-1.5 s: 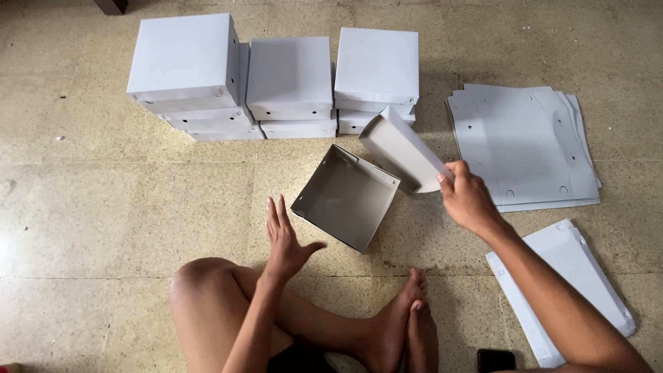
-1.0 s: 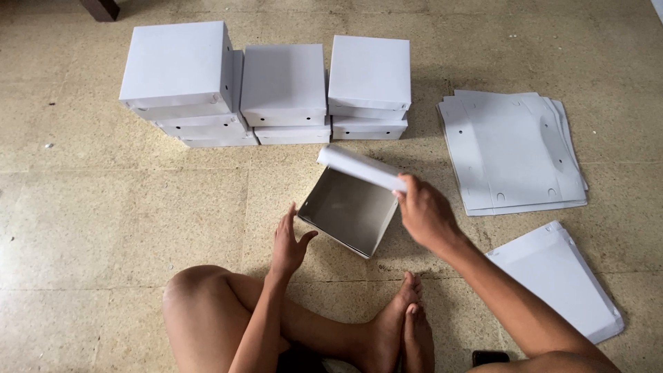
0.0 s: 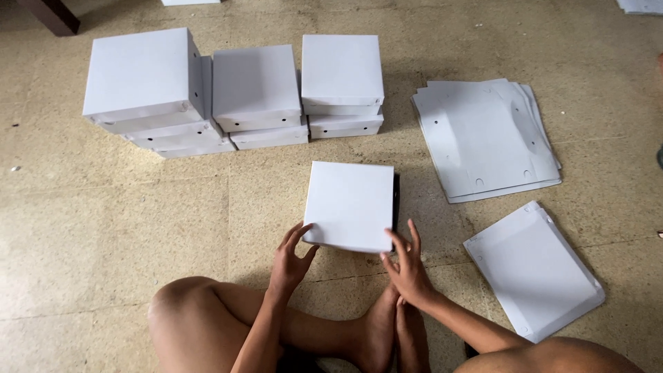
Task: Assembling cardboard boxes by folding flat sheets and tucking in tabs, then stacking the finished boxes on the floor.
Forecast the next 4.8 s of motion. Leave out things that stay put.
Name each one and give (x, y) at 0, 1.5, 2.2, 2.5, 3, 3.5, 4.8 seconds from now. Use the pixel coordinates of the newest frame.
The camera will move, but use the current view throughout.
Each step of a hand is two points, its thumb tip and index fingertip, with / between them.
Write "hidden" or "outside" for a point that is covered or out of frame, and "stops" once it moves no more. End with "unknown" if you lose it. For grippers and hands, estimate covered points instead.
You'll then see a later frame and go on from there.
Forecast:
white cardboard box lid: (349, 205) (340, 256) (324, 221) (322, 220) (337, 258) (337, 249) (324, 243)
white cardboard box base: (395, 207) (367, 253) (353, 222) (350, 223) (365, 253) (370, 244) hidden
left hand: (318, 249)/(311, 225) (339, 243)/(326, 206) (313, 247)/(323, 221) (301, 257)/(313, 224) (338, 220)/(320, 200) (338, 233)/(341, 209) (343, 238)/(341, 204)
right hand: (381, 255)/(389, 226) (370, 214)/(362, 196) (354, 252)/(348, 236) (359, 272)/(355, 262) (361, 228)/(376, 197) (371, 230)/(370, 202) (383, 227)/(392, 206)

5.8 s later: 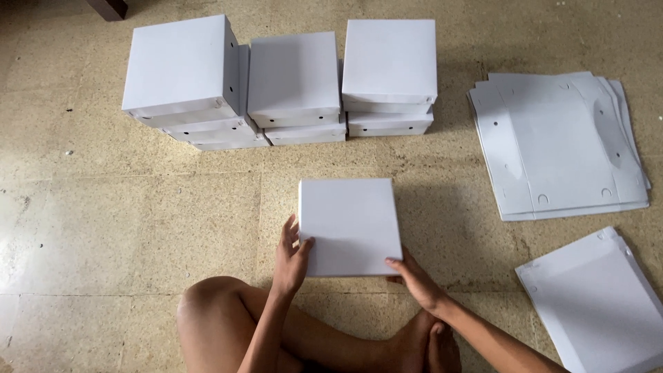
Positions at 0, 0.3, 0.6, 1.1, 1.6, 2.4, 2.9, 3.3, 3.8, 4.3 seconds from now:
white cardboard box lid: (349, 227) (315, 95) (275, 35) (269, 85) stops
white cardboard box base: hidden hidden (291, 99) (260, 107) stops
foldable cardboard box base sheet: (556, 144) (556, 144) (556, 144) (556, 144) (556, 144) (556, 142) (489, 182) (436, 213) (369, 252) (362, 241)
left hand: (310, 240)/(294, 216) (292, 148)/(289, 122) (279, 105)/(281, 75) (338, 107)/(325, 77) (539, 225)/(539, 196) (529, 166)/(558, 157) unknown
right hand: (388, 263)/(384, 236) (390, 139)/(388, 133) (317, 82)/(341, 95) (528, 157)/(534, 144) (567, 260)/(581, 240) (567, 261)/(584, 242) (556, 265)/(580, 246) (530, 260)/(548, 244) (451, 278)/(468, 245) (455, 268)/(453, 269)

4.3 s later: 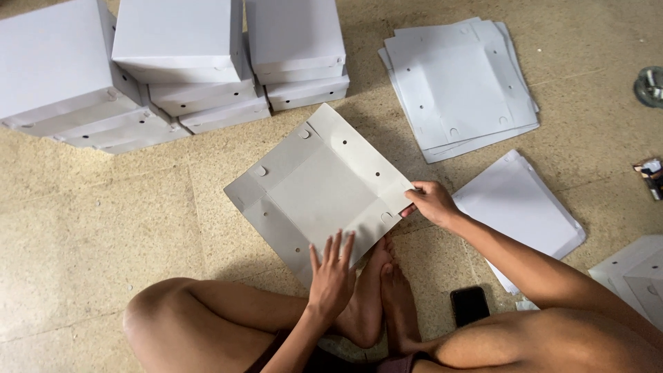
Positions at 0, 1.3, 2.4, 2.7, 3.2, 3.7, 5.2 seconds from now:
foldable cardboard box base sheet: (319, 195) (334, 183) (322, 184) (317, 191) (299, 226) (298, 227) (286, 227)
left hand: (353, 267)/(348, 232) (307, 281)/(310, 260) (346, 250)/(319, 230) (338, 252)/(332, 253) (360, 272)/(360, 248) (351, 263)/(349, 259) (335, 262)/(340, 255)
right hand: (405, 197)/(404, 199) (401, 210)/(386, 208) (379, 212)/(384, 184) (376, 207)/(374, 182) (356, 226)/(353, 180) (348, 258)/(352, 230) (346, 259)/(347, 247)

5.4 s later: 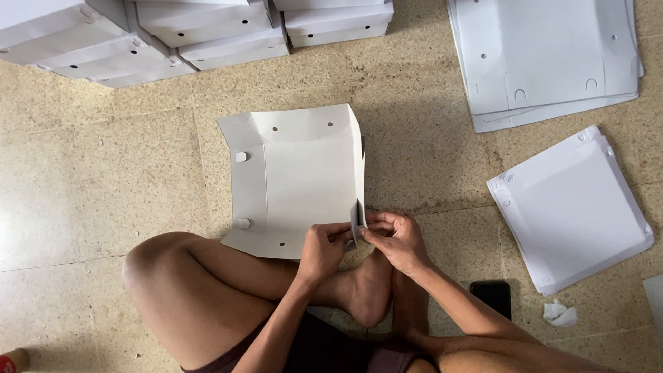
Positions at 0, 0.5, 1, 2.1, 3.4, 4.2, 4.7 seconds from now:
foldable cardboard box base sheet: (300, 182) (307, 196) (298, 198) (302, 208) (301, 206) (312, 175) (308, 183)
left hand: (351, 234)/(357, 225) (355, 247)/(357, 241) (357, 168)/(364, 159) (366, 186)/(366, 184) (365, 185)/(365, 179) (363, 220)/(359, 198) (296, 244)/(296, 218)
right hand: (357, 234)/(361, 221) (364, 215)/(366, 197) (372, 202)/(377, 185) (372, 191)/(373, 191) (365, 204)/(368, 178) (394, 211)/(394, 202) (375, 222)/(378, 201)

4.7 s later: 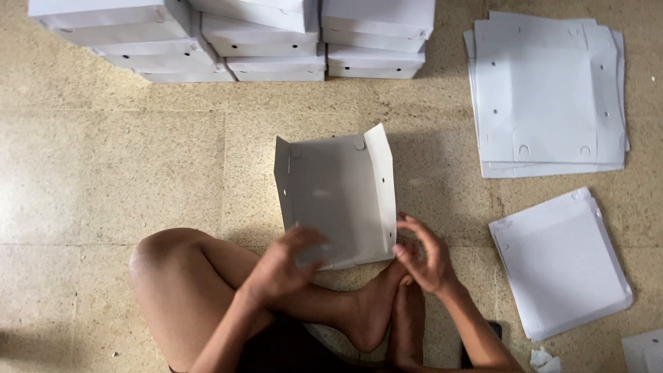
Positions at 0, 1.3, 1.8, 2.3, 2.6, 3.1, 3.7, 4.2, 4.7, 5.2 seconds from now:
foldable cardboard box base sheet: (335, 202) (334, 221) (345, 188) (316, 204) (320, 209) (319, 209) (319, 211) (316, 209) (332, 230) (331, 229)
left hand: (314, 258)/(319, 233) (297, 158)/(294, 155) (312, 254)/(327, 241) (370, 252)/(363, 217) (376, 245)/(374, 231) (366, 247)/(370, 235) (365, 246)/(370, 238) (367, 243)/(369, 235) (374, 238)/(365, 232) (379, 217)/(385, 203)
right hand: (394, 249)/(397, 229) (379, 167)/(365, 167) (412, 205)/(407, 208) (384, 234)/(378, 236) (384, 236)/(378, 245) (379, 243)/(377, 246) (377, 246)/(376, 246) (374, 251)/(368, 241) (388, 231)/(389, 216) (399, 213)/(395, 216)

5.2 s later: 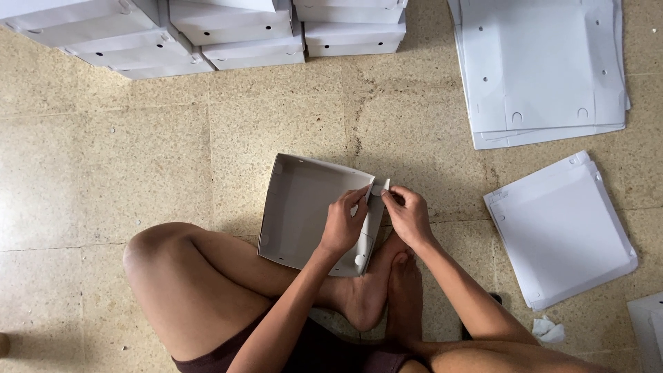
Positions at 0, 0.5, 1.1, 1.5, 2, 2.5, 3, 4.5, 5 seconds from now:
foldable cardboard box base sheet: (317, 216) (322, 216) (316, 216) (329, 182) (350, 155) (353, 157) (349, 155) (346, 148) (329, 155)
left hand: (362, 199)/(369, 185) (366, 195)/(373, 191) (373, 199)/(376, 188) (376, 220)/(382, 210) (312, 204)/(321, 202) (326, 211)/(296, 159) (328, 209)/(305, 158) (310, 202)/(289, 173) (292, 193)/(256, 183)
right hand: (384, 194)/(381, 197) (380, 194)/(379, 208) (381, 219)/(372, 193) (391, 215)/(390, 202) (384, 212)/(386, 207) (374, 213)/(398, 163) (376, 210)/(397, 164) (377, 212)/(395, 169) (379, 224)/(378, 205)

